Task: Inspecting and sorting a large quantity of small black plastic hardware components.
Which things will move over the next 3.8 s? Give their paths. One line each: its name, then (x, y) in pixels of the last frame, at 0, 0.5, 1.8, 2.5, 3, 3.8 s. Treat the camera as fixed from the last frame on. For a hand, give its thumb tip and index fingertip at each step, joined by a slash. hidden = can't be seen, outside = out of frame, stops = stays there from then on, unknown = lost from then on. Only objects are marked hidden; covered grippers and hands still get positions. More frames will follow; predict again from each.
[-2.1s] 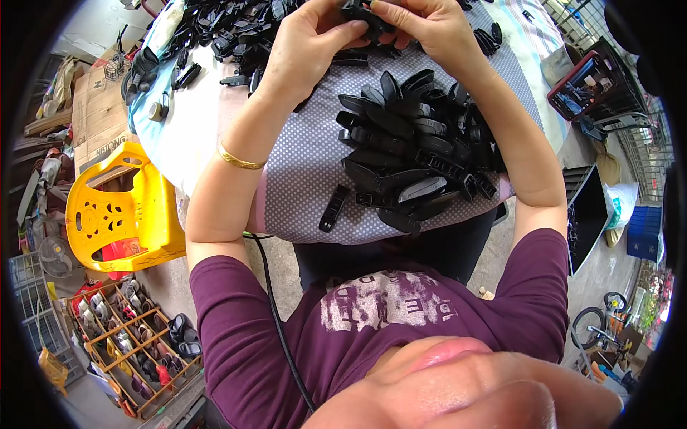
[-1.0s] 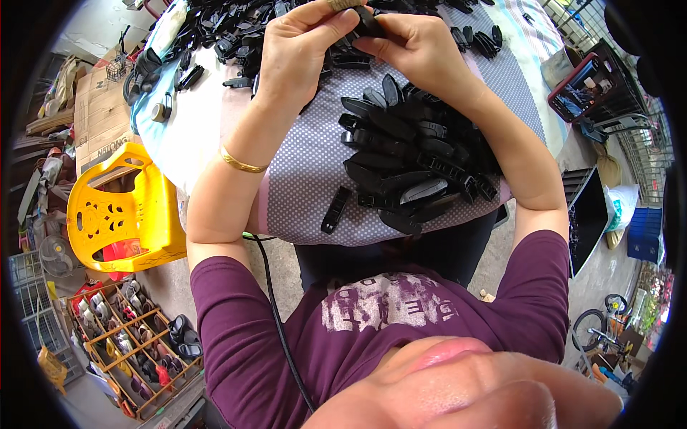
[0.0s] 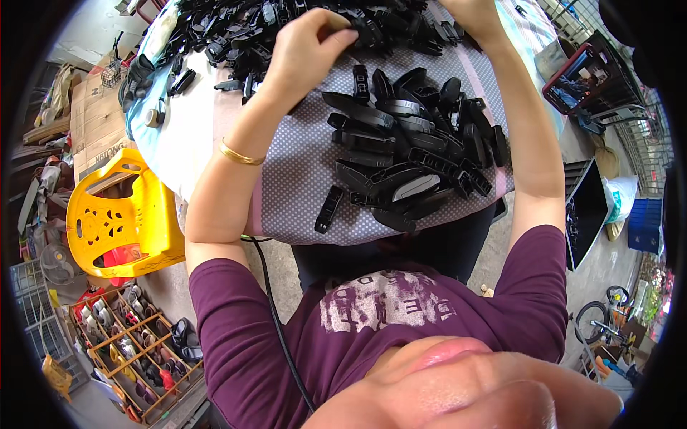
black plastic clip: (355, 28) (348, 9) (387, 80) hidden hidden hidden
black plastic clip: hidden hidden hidden (313, 41) (355, 13) (357, 13)
left hand: (348, 39)/(344, 31) (331, 22)/(333, 3) (370, 106)/(379, 70) (295, 56)/(299, 25) (352, 27)/(349, 2) (333, 19)/(337, 2)
right hand: outside (356, 25)/outside (420, 43)/(432, 36) (420, 13)/(424, 11) (363, 17)/(361, 16) (367, 12)/(364, 17)

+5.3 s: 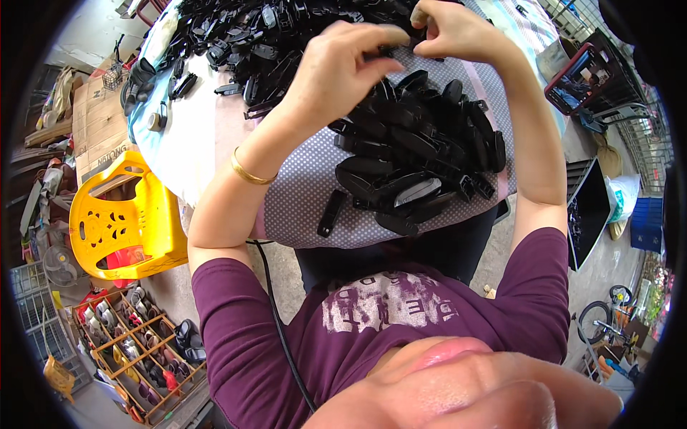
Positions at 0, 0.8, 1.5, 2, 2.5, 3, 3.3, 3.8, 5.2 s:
black plastic clip: hidden (345, 17) (355, 5) (357, 9) (401, 52) hidden hidden hidden hidden
black plastic clip: hidden hidden hidden hidden hidden hidden (333, 27) (355, 9) (349, 18)
left hand: (397, 70)/(406, 33) (339, 26)/(347, 7) (344, 21)/outside (333, 13)/outside (388, 64)/(404, 22) (311, 88)/(299, 73) (322, 41)/(322, 31) (333, 24)/(349, 0) (346, 31)/outside
right hand: (415, 51)/(414, 29) outside (366, 14)/outside (351, 34)/(355, 21) outside/(422, 6) (415, 16)/(412, 6) outside (369, 7)/(361, 7) (343, 42)/(329, 34)

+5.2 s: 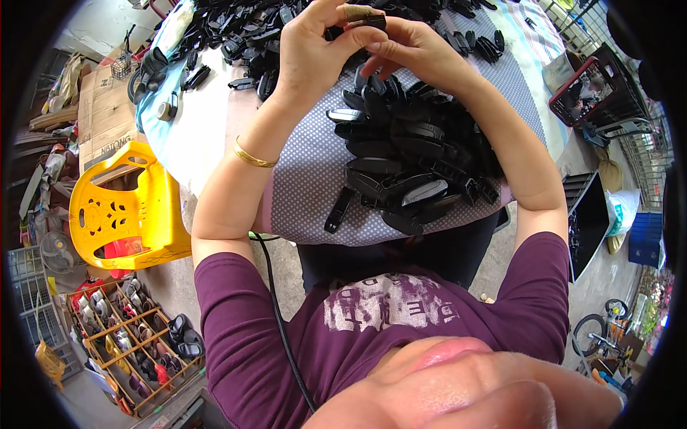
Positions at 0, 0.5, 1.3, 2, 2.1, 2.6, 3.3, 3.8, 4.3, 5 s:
black plastic clip: (367, 23) (375, 27) (394, 55) hidden hidden hidden hidden hidden hidden hidden
black plastic clip: hidden hidden hidden hidden hidden hidden (369, 16) (368, 21) (416, 133) hidden
left hand: (363, 35)/outside (377, 39)/(382, 21) (429, 76)/(427, 57) (334, 70)/(327, 53) (333, 76)/(329, 59) (337, 21)/(330, 11) (353, 28)/(351, 6) (339, 27)/(358, 4) (416, 109)/(438, 83) (377, 56)/(386, 35)
right hand: (360, 45)/(345, 37) (364, 49)/(351, 35) (422, 8)/outside (453, 21)/(450, 15) (454, 23)/(448, 17) outside (374, 22)/(373, 26) (364, 49)/(370, 39) (453, 7)/outside outside

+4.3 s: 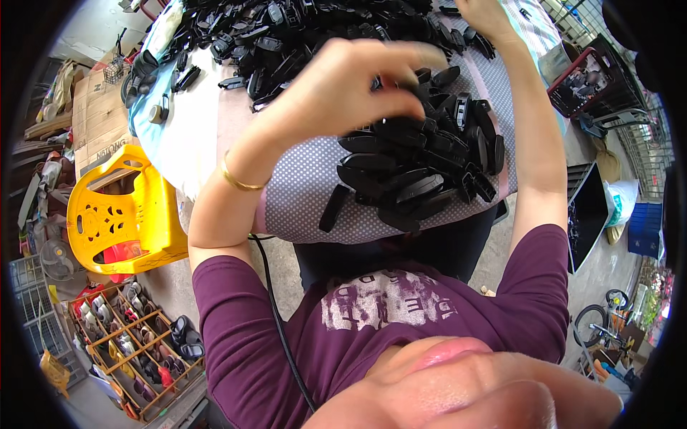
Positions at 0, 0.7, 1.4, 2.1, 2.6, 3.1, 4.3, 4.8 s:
black plastic clip: hidden (372, 41) (349, 11) (353, 12) (351, 19) hidden hidden hidden
black plastic clip: hidden hidden hidden hidden hidden (397, 59) (358, 6) (363, 19)
left hand: (400, 103)/(421, 74) (360, 51)/(368, 30) (326, 20)/(336, 1) (327, 15)/outside (329, 19)/(343, 3) (390, 54)/(411, 42) (342, 17)/(348, 0) (343, 15)/(350, 2)
right hand: outside outside (360, 23)/(355, 6) (360, 33)/(360, 15) (352, 44)/(353, 38) (481, 23)/(471, 16) (371, 20)/outside (349, 40)/(350, 30)

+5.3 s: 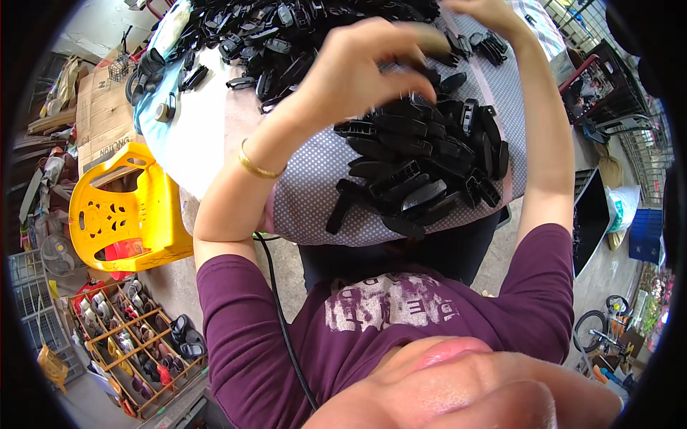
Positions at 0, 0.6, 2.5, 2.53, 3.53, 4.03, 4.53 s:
black plastic clip: hidden (364, 59) (403, 64) (409, 82) hidden hidden hidden
left hand: (418, 91)/(433, 51) (357, 58)/(376, 48) (396, 65)/(412, 38) (403, 81)/(418, 58) (361, 32)/(367, 7) (363, 35)/(367, 13) (357, 16)/outside
right hand: (442, 13)/outside (487, 17)/(487, 14) (460, 14)/(437, 4) (465, 21)/(445, 11) (390, 22)/(377, 16) (386, 26)/(380, 25) (376, 55)/(372, 35)

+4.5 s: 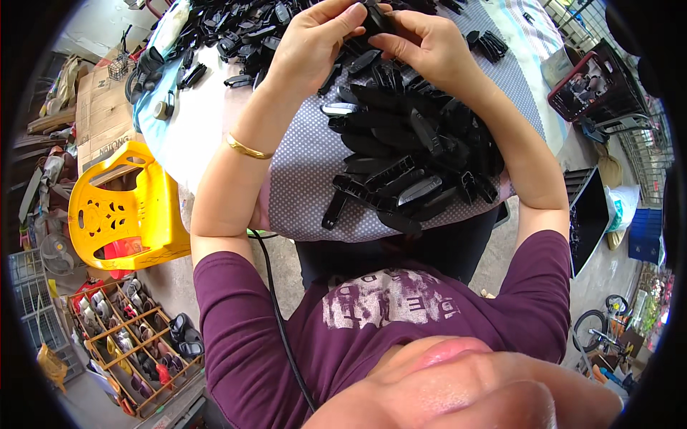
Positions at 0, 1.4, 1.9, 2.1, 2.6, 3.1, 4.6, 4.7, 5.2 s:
pile of black plastic clips: (413, 146) (424, 173) (450, 192) (441, 168) (423, 178) (423, 178) hidden hidden hidden
left hand: (354, 13)/outside (418, 170)/(418, 113) (440, 273)/(454, 208) (407, 189)/(398, 137) (409, 155)/(411, 122) (371, 88)/(382, 64) (330, 71)/(322, 46) (339, 61)/(336, 44) (353, 49)/(357, 23)
right hand: (373, 50)/(368, 30) (451, 122)/(429, 108) (562, 129)/(513, 100) (504, 113)/(470, 90) (420, 76)/(408, 59) (414, 81)/(400, 61) (362, 72)/(366, 65) (373, 70)/(377, 63) (407, 23)/(393, 2)

